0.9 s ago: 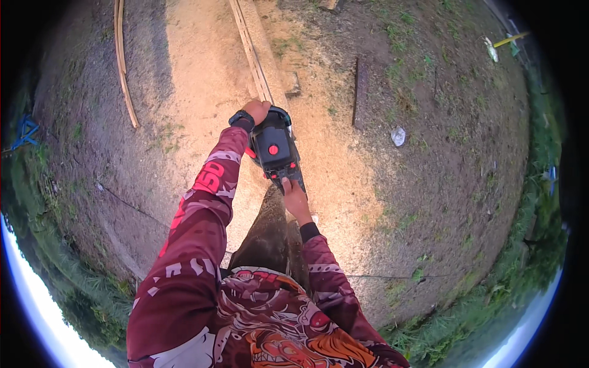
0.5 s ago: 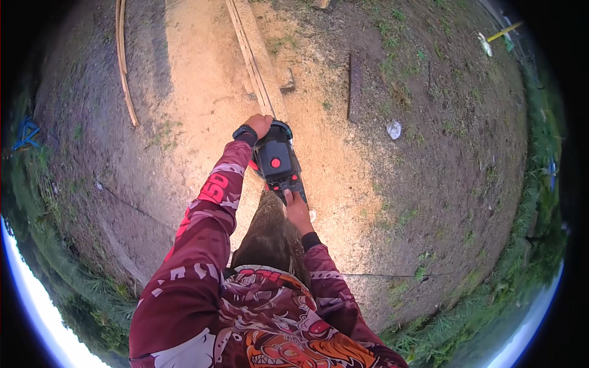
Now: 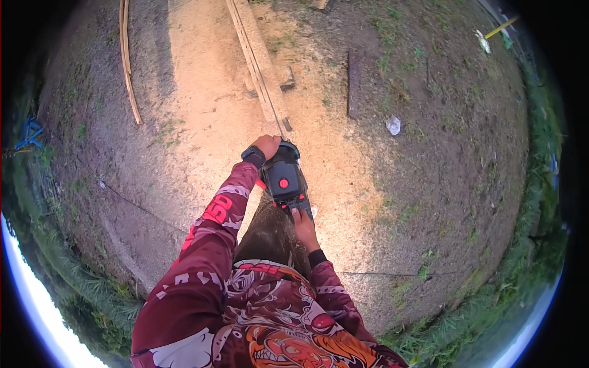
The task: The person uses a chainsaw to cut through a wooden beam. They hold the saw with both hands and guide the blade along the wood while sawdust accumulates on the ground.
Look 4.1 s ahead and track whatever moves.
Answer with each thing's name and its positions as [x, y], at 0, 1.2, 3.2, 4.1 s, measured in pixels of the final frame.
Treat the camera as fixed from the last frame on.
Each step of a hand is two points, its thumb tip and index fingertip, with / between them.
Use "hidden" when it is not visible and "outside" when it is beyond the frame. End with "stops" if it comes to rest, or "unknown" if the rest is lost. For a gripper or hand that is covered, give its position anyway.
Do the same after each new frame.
black and red chainsaw: [283, 180] [269, 129] [281, 156] [296, 209]
left hand: [276, 137]/[274, 140] [264, 92]/[261, 95] [277, 114]/[272, 120] [288, 165]/[282, 169]
right hand: [295, 206]/[297, 210] [279, 153]/[283, 161] [292, 183]/[295, 188] [306, 236]/[307, 236]

